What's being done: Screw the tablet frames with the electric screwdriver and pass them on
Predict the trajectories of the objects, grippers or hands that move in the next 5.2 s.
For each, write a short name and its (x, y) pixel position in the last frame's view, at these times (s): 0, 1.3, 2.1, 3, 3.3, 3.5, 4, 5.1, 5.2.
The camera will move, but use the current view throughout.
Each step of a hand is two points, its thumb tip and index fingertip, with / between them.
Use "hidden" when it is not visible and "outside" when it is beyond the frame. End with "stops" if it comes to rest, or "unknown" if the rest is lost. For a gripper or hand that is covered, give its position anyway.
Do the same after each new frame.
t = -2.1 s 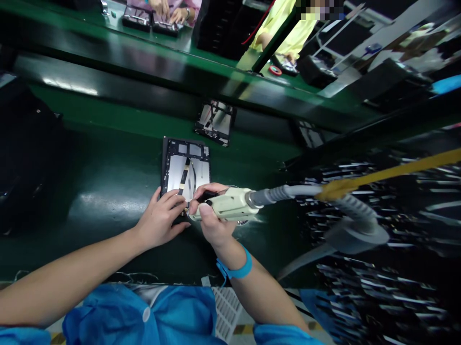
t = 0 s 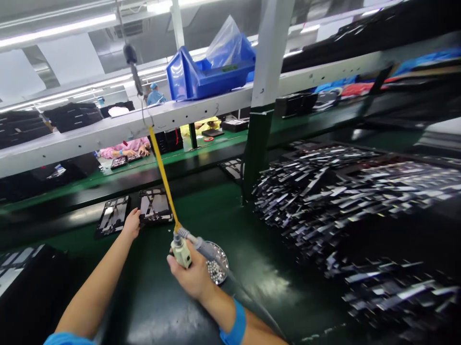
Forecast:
pale green electric screwdriver: (181, 251) (188, 239) (194, 239) (205, 244) (204, 243) (202, 244) (176, 262) (204, 242) (205, 242)
black and silver tablet frame: hidden (159, 287) (160, 285) (156, 255) (155, 255) (153, 256) (149, 256) (154, 255) (153, 255)
right hand: (171, 256)/(171, 255) (173, 246)/(177, 241) (177, 243)/(181, 238) (187, 249)/(190, 239) (187, 248)/(190, 237) (184, 246)/(188, 238) (158, 271)/(161, 258) (188, 244)/(193, 235) (188, 244)/(193, 235)

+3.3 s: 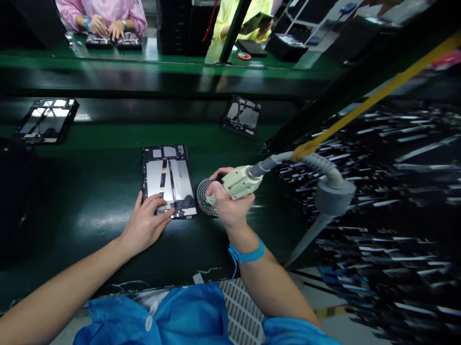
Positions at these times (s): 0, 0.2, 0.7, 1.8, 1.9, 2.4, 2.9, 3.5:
pale green electric screwdriver: (240, 182) (251, 186) (205, 196) (242, 181) (242, 182) (227, 193) (194, 197) (241, 187)
black and silver tablet frame: (169, 181) (167, 182) (161, 180) (167, 181) (166, 181) (161, 181) (158, 179) (153, 153)
left hand: (166, 217)/(174, 212) (168, 217)/(175, 212) (168, 217)/(176, 212) (167, 217)/(175, 213) (166, 217)/(174, 213) (171, 222)/(175, 206) (171, 222)/(175, 208) (152, 182)/(155, 175)
right hand: (213, 181)/(219, 171) (218, 181)/(224, 172) (177, 200)/(180, 186) (216, 178)/(224, 169) (215, 178)/(224, 169) (197, 191)/(204, 178) (167, 201)/(172, 187) (206, 184)/(209, 173)

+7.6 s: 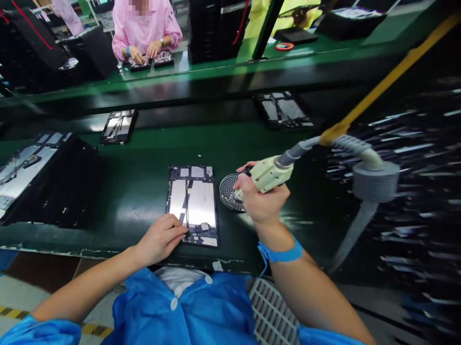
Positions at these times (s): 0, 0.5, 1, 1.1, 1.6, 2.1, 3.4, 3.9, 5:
pale green electric screwdriver: (267, 175) (268, 176) (270, 175) (270, 176) (267, 178) (260, 179) (217, 189) (271, 177) (229, 178)
black and silver tablet frame: (192, 204) (192, 205) (191, 204) (192, 205) (191, 179) stops
left hand: (183, 236)/(191, 232) (181, 242)/(191, 237) (185, 245)/(197, 241) (184, 244)/(196, 240) (189, 211)/(196, 206) (188, 212)/(195, 209) (191, 209)/(198, 207) (190, 210)/(197, 208) (193, 213)/(197, 204)
right hand: (239, 175)/(244, 167) (239, 175)/(245, 167) (239, 177)/(245, 168) (240, 177)/(245, 168) (236, 177)/(243, 168) (232, 177)/(241, 168) (191, 193)/(196, 180) (236, 174)/(244, 167) (204, 181)/(210, 170)

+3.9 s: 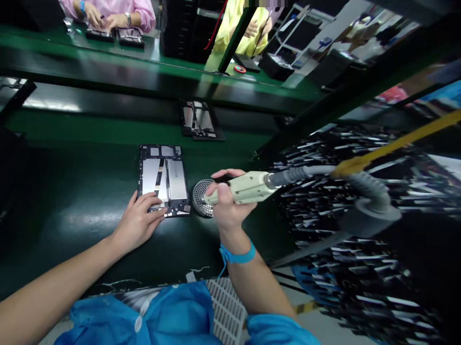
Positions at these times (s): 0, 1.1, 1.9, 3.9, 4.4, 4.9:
pale green electric screwdriver: (247, 188) (213, 189) (181, 197) (208, 187) (220, 183) (232, 179)
black and silver tablet frame: (199, 119) (199, 119) (199, 119) hidden hidden (163, 205)
right hand: (215, 182)/(222, 175) (185, 190)/(191, 178) (154, 203)/(158, 191) (192, 189)/(203, 186) unknown

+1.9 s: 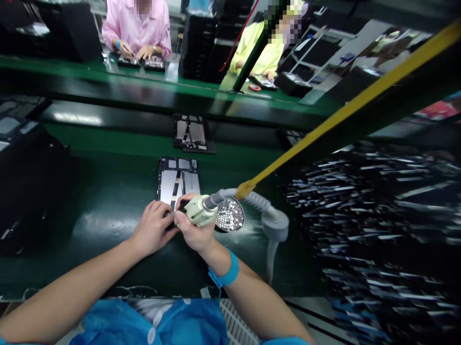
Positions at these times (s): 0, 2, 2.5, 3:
pale green electric screwdriver: (200, 210) (226, 202) (238, 199) (251, 196)
black and silver tablet frame: (191, 132) hidden hidden (188, 220)
right hand: (174, 213)/(178, 202) (210, 203)/(221, 200) unknown

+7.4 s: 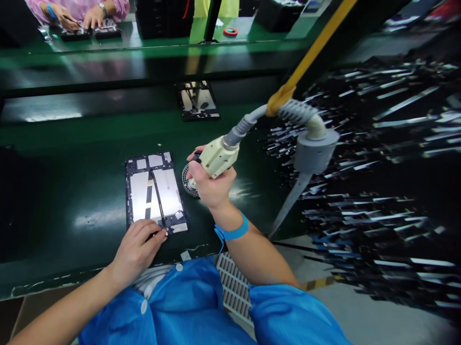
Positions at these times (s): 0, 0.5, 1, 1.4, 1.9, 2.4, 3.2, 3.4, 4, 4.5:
pale green electric screwdriver: (218, 157) (220, 154) (213, 158) (215, 157) (178, 171) (176, 177) (211, 158) (211, 159) (176, 169) (167, 177)
black and silver tablet frame: (155, 195) (152, 173) (152, 169) (152, 168) stops
left hand: (160, 237)/(167, 231) (153, 210)/(158, 206) (151, 204)/(158, 200) (152, 203)/(159, 199) (153, 202)/(161, 198) (151, 203)/(162, 199) (152, 204)/(160, 199) (152, 204)/(160, 199) (157, 205)/(161, 194) (156, 205)/(160, 194)
right hand: (191, 161)/(192, 153) (193, 159)/(197, 150) (188, 163)/(193, 153) (189, 161)/(195, 152) (152, 180)/(156, 165) (147, 187)/(152, 174) (185, 159)/(193, 151) (184, 160)/(192, 151) (152, 176)/(157, 162) (143, 185)/(147, 169)

